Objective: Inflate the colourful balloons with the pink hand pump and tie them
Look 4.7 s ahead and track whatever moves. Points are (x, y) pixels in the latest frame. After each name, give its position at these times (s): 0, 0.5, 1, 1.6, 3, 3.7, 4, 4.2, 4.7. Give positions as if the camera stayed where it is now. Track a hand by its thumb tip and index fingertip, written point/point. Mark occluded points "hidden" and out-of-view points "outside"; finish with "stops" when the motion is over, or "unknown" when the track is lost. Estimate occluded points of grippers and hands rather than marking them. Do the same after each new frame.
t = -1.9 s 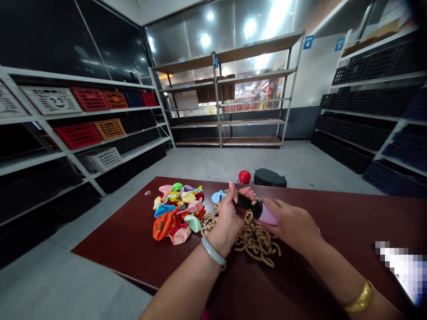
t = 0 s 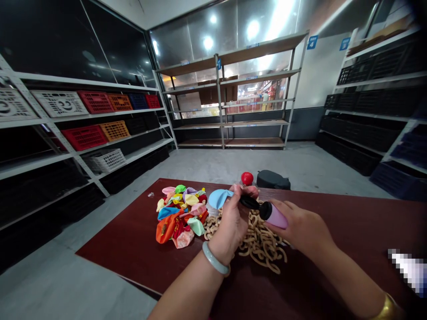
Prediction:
light blue balloon: (219, 198) (224, 200) (218, 187) (224, 195) (194, 188) (211, 193) (182, 184) (177, 186) (206, 194)
pink hand pump: (279, 217) (282, 214) (283, 212) (279, 217) (277, 220) (269, 225) (274, 221) (279, 220) (271, 223)
left hand: (235, 186)/(244, 189) (240, 187)/(247, 186) (227, 181)/(234, 185) (237, 186)/(243, 189) (216, 179)/(215, 195) (234, 188)/(236, 207) (208, 176)/(208, 194) (203, 175)/(203, 193) (235, 187)/(236, 207)
right hand: (269, 221)/(270, 200) (275, 216)/(275, 198) (275, 215)/(277, 197) (269, 220)/(271, 200) (270, 225)/(269, 205) (261, 231)/(261, 209) (265, 227)/(265, 206) (269, 224)/(269, 204) (261, 229)/(262, 209)

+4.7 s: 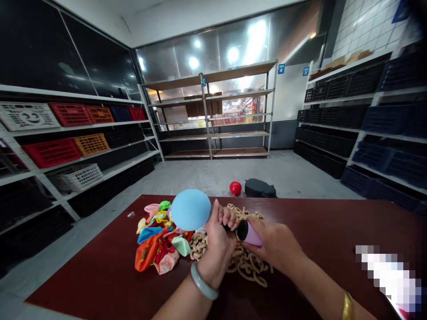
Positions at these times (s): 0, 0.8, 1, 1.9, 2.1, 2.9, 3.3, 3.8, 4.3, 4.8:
light blue balloon: (191, 210) (190, 212) (188, 211) (190, 210) (187, 207) (189, 211) (167, 204) (177, 207) (186, 204) (159, 206)
pink hand pump: (255, 235) (257, 235) (255, 234) (257, 234) (255, 233) (260, 235) (260, 230) (263, 231) (258, 231) (263, 230)
left hand: (220, 201)/(221, 221) (221, 202)/(225, 222) (220, 202)/(222, 221) (223, 203)/(226, 222) (217, 199)/(220, 219) (224, 204)/(226, 222) (203, 195)/(202, 212) (215, 199)/(216, 215) (219, 200)/(221, 217) (199, 195)/(199, 211)
right hand: (247, 242)/(246, 220) (249, 240)/(248, 219) (248, 240)/(247, 219) (249, 240)/(249, 219) (247, 241)/(248, 219) (251, 239)/(252, 219) (253, 237)/(252, 215) (255, 237)/(255, 215) (251, 239)/(251, 218) (256, 235)/(256, 215)

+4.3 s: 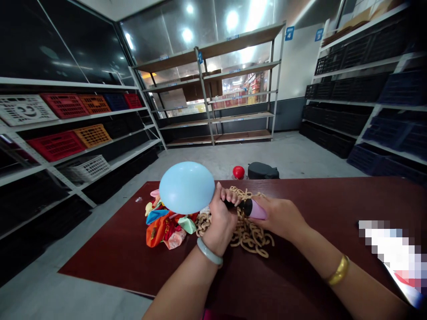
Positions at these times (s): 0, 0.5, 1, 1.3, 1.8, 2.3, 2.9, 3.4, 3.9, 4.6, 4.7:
light blue balloon: (187, 188) (159, 191) (185, 188) (150, 190) (183, 192) (154, 189) (187, 192) (169, 189) (161, 191) (179, 184) (168, 185)
left hand: (219, 182)/(222, 198) (198, 178)/(200, 193) (221, 183)/(224, 199) (192, 176)/(192, 191) (223, 186)/(226, 201) (197, 177)/(199, 192) (224, 186)/(229, 200) (209, 180)/(212, 195) (201, 178)/(204, 193) (215, 181)/(217, 195) (206, 179)/(207, 192)

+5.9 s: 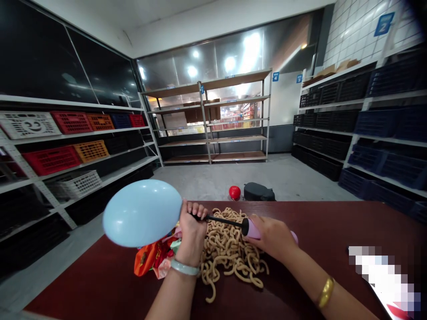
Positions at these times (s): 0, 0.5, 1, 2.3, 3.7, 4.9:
light blue balloon: (143, 212) (164, 214) (169, 206) (180, 209) (149, 209) (266, 196)
pink hand pump: (256, 230) (256, 233) (255, 232) (254, 233) (262, 232) (303, 241)
left hand: (190, 198)/(191, 212) (211, 203)/(214, 218) (209, 202)/(211, 216) (220, 206)/(224, 220) (197, 199)/(197, 212) unknown
right hand: (247, 236)/(249, 218) (248, 238)/(248, 220) (248, 238)/(249, 220) (246, 239)/(239, 219) (252, 235)/(248, 217) (259, 220)/(248, 213)

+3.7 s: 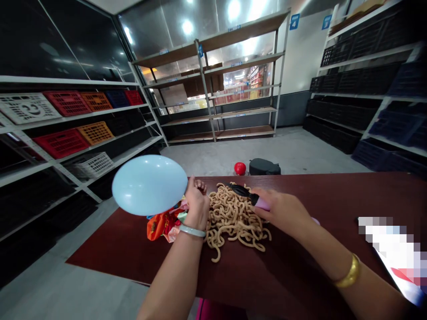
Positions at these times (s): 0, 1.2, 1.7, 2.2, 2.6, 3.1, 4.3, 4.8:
light blue balloon: (149, 185) (272, 169) (290, 163) (256, 150) (223, 154) (201, 152) (228, 152) (234, 153)
pink hand pump: (266, 204) (313, 211) stops
right hand: (256, 207)/(252, 190) (263, 193)/(252, 186) (261, 191)/(254, 190) (251, 181)/(246, 180) (237, 188)/(235, 187) (230, 189)/(233, 190) (230, 189)/(232, 192) (229, 195)/(228, 200)

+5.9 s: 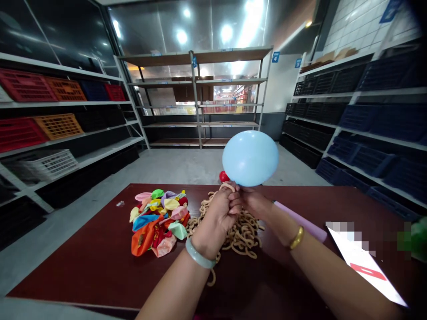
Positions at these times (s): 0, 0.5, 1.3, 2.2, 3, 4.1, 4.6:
light blue balloon: (250, 158) (251, 163) (248, 170) (241, 171) (245, 171) (245, 169) (247, 166)
beige tie cord: (229, 186) (236, 192) (244, 205) (245, 199) stops
left hand: (240, 189)/(235, 189) (242, 191)/(239, 194) (239, 197)/(239, 205) (245, 196)/(248, 200) stops
right hand: (233, 189)/(228, 191) (247, 193)/(247, 196) (249, 200)/(246, 199) (250, 194)/(251, 197) (251, 198)/(250, 197) (252, 199)/(253, 201) (250, 200)/(250, 202)

